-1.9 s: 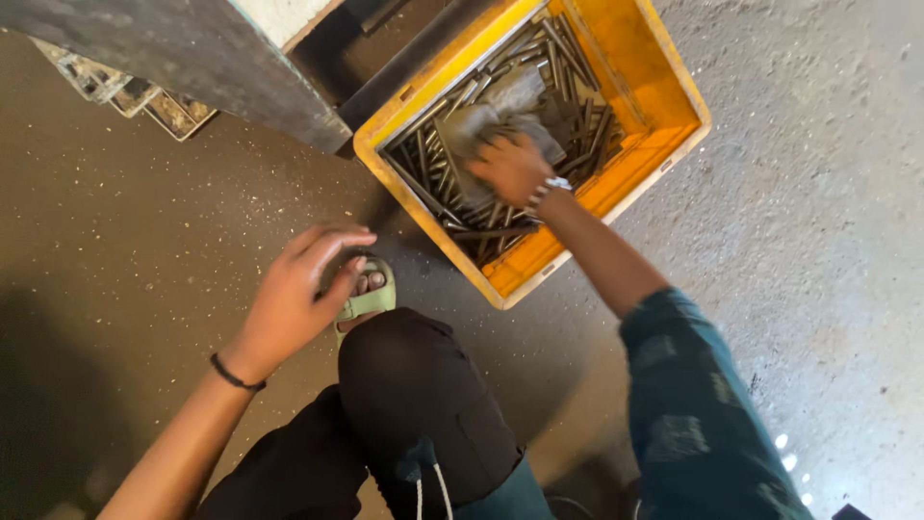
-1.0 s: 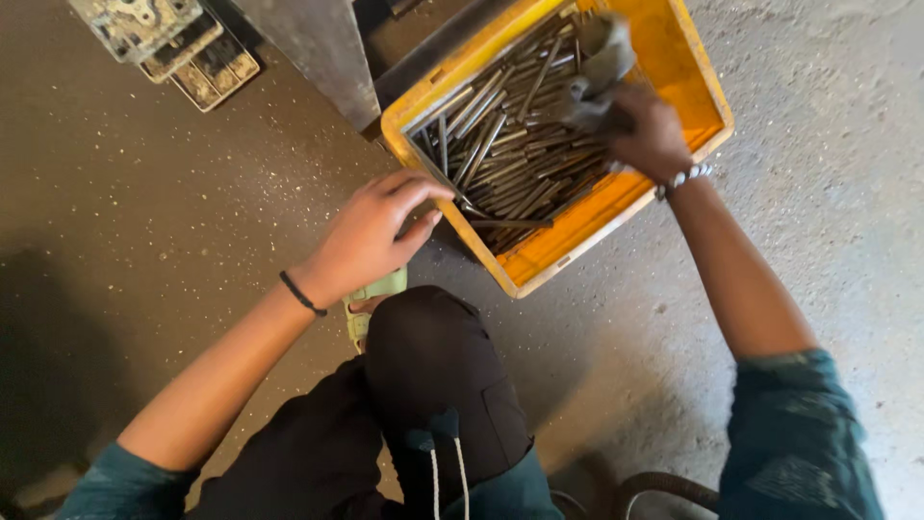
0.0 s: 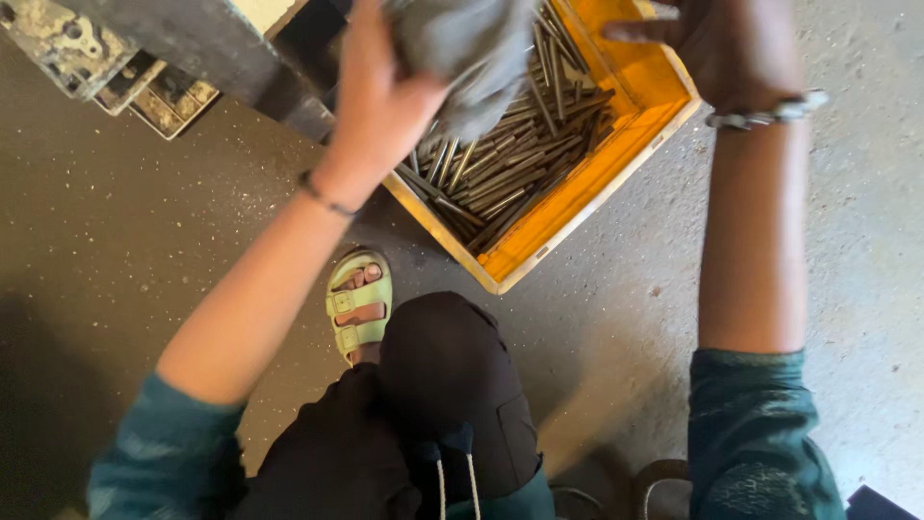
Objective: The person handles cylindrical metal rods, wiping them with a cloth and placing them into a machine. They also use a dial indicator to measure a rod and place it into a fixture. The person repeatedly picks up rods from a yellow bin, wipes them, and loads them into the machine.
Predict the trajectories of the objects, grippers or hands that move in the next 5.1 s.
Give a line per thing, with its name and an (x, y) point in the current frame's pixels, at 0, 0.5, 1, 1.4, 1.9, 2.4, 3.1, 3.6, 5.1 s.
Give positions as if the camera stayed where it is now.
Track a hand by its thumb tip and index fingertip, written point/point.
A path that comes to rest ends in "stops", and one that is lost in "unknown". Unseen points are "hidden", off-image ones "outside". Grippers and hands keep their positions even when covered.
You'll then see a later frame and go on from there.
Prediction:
grey rag: (462, 51) (405, 116) (527, 168) (399, 178) (120, 288) (205, 282) (466, 202) (522, 175) hidden
bunch of steel rods: hidden hidden hidden (479, 247) hidden hidden (551, 186) (639, 242) hidden
left hand: (465, 70)/outside (380, 165)/(367, 93) (479, 215)/(521, 166) (351, 215)/(348, 175) (197, 334)/(187, 303) (228, 326)/(214, 296) (444, 267)/(471, 175) (497, 180)/(530, 131) unknown

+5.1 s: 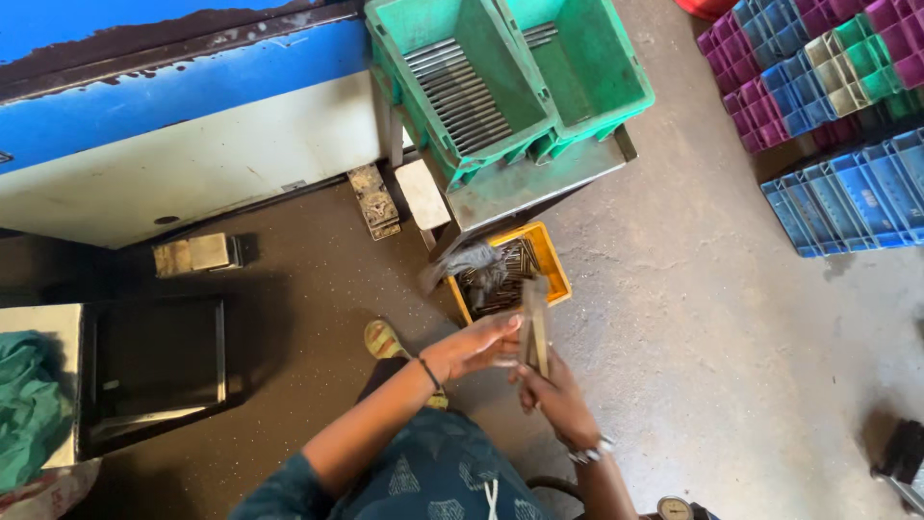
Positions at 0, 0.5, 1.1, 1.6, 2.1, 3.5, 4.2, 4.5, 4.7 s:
bunch of steel rods: (536, 329) (336, 214) outside outside outside outside outside outside outside
blue sliding machine door with windows: (144, 26) (144, 26) (144, 26) outside outside outside hidden hidden hidden
left hand: (523, 322)/(533, 318) (350, 185)/(344, 195) outside outside outside outside outside outside outside
right hand: (523, 370)/(520, 355) (415, 232)/(419, 215) (538, 67)/(530, 54) (525, 58)/(522, 53) (527, 67)/(534, 74) outside outside outside outside

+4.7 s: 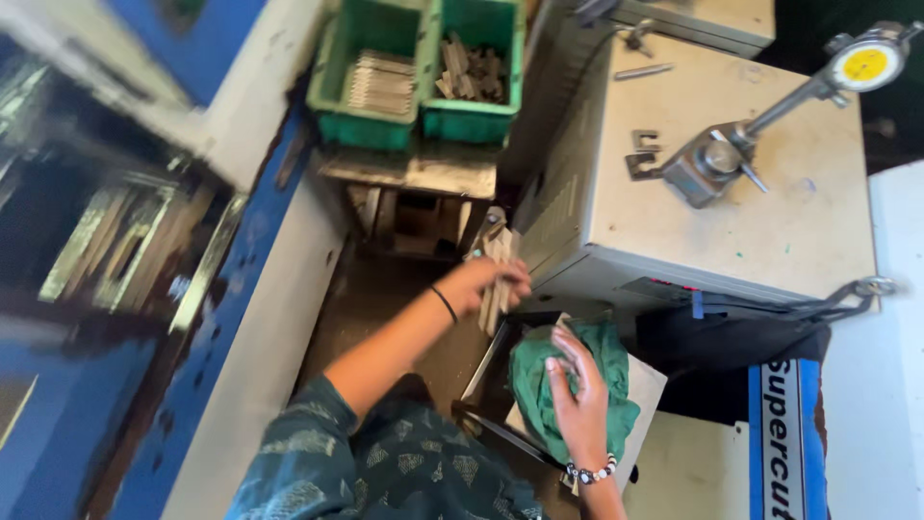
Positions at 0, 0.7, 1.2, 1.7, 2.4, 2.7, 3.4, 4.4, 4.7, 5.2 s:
bunch of steel rods: (498, 274) (440, 95) hidden hidden hidden hidden hidden hidden hidden hidden
green cloth: (575, 390) (575, 390) (575, 390) (562, 347) outside (590, 513) (567, 372) (576, 414) stops
left hand: (518, 272)/(520, 266) (458, 115)/(461, 112) (564, 411)/(558, 434) (534, 418)/(576, 394) outside outside (640, 414)/(647, 386) outside outside outside
right hand: (550, 362)/(558, 336) (527, 370)/(528, 371) (534, 506)/(559, 518) outside outside/(568, 506) outside/(597, 492) (630, 512)/(634, 465) outside outside outside

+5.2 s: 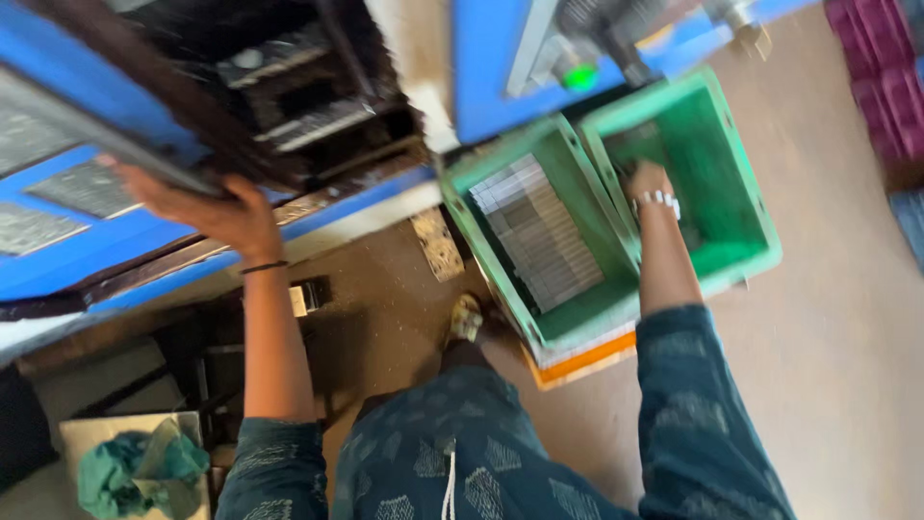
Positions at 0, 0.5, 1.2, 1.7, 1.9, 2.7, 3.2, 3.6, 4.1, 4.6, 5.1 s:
blue sliding machine door with windows: (72, 173) outside outside outside outside outside (32, 17) (30, 30) (28, 33) (62, 77) (54, 54)
single steel rod: hidden hidden (503, 288) (73, 275) (184, 265) (233, 261) (292, 227) (282, 217) (306, 198) (294, 217) (280, 222)
left hand: (223, 175)/(133, 179) (233, 186)/(155, 165) (248, 179)/(224, 172) (254, 177)/(231, 168) (251, 178)/(234, 172) (313, 151)/(290, 141) (327, 140)/(301, 134) (367, 122)/(340, 113) (389, 123)/(363, 116) (388, 125)/(356, 113) (398, 123)/(365, 110)
right hand: (618, 175)/(630, 165) (625, 171)/(636, 169) (535, 279)/(556, 254) (74, 246)/(57, 211) (158, 249)/(148, 223) (218, 237)/(204, 214) (270, 197)/(267, 178) (263, 180)/(265, 169) (280, 172)/(269, 158) (266, 214)/(248, 195) (252, 219)/(231, 192)

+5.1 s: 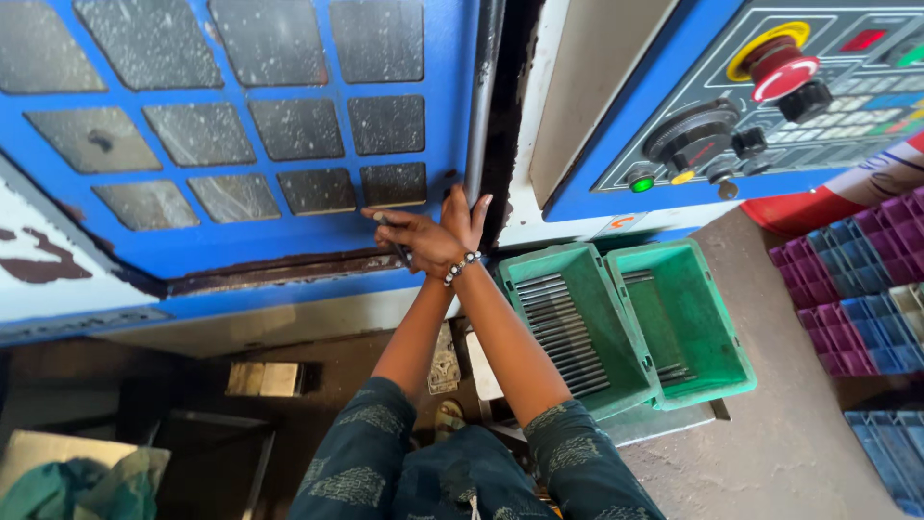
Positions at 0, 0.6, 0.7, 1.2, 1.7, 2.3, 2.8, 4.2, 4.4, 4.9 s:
blue sliding machine door with windows: (253, 108) (255, 86) (256, 88) (251, 97) (253, 90) (258, 98) (264, 98) (228, 114) (207, 117) (142, 123)
single steel rod: (393, 241) (384, 227) (382, 230) (379, 246) (386, 242) (394, 237) (389, 232) (329, 236) (290, 252) (213, 278)
left hand: (488, 199)/(465, 187) (489, 203)/(468, 189) (490, 203)/(469, 189) (492, 200)/(472, 186) (493, 201)/(473, 186) (494, 203)/(476, 188) (493, 208)/(476, 189) (434, 224)/(421, 205) (390, 220)/(375, 205) (301, 231)/(283, 231)
right hand: (379, 231)/(364, 213) (381, 237)/(369, 225) (379, 239)/(366, 227) (365, 235)/(358, 238) (372, 238)/(363, 233) (377, 229)/(378, 233) (373, 223)/(379, 226) (320, 213)/(316, 223) (273, 234)/(267, 236) (195, 251)/(172, 286)

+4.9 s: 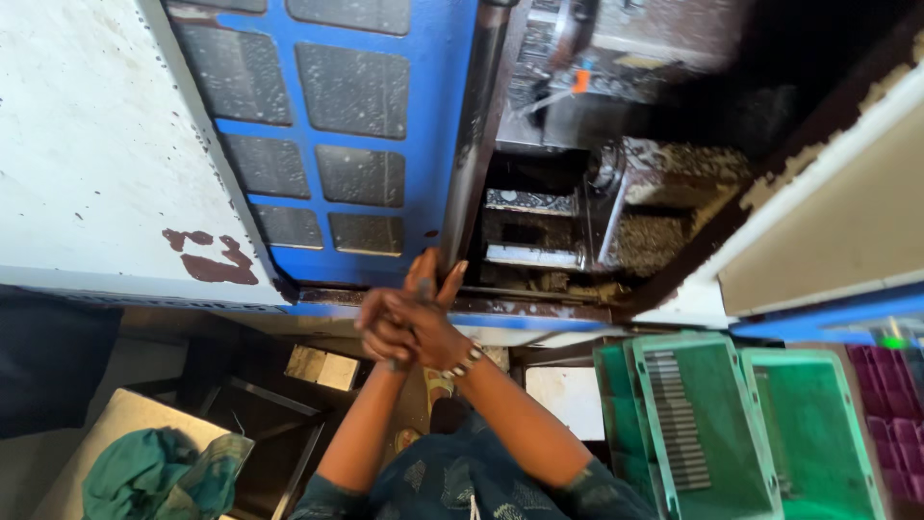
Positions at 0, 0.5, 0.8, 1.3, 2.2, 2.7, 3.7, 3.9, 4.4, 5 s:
blue sliding machine door with windows: (346, 137) (308, 143) (314, 134) (330, 131) (247, 105) (272, 145) (270, 101) (262, 103) (305, 150) (446, 158)
single steel rod: (404, 325) (475, 214) (466, 177) (500, 168) (459, 170) (451, 163) (434, 148) (434, 148) (434, 148) hidden
machined steel rod: hidden hidden (461, 141) (505, 164) (449, 211) (462, 185) (461, 204) (487, 246) (720, 361) (816, 378)
left hand: (458, 272)/(439, 267) (392, 252)/(387, 261) (380, 248)/(376, 253) (377, 250)/(375, 261) (359, 285)/(360, 287) (355, 281)/(352, 271) (336, 240)/(335, 249) (337, 229)/(333, 230) (362, 225)/(351, 216) (588, 280)/(577, 261)
right hand: (395, 295)/(366, 324) (473, 154)/(463, 167) (481, 140)/(468, 144) (545, 155)/(518, 151) (453, 155)/(449, 170) (440, 188)/(474, 166) (447, 211)/(461, 191) (484, 256)/(483, 243) (715, 364)/(722, 349) (808, 385)/(802, 368)

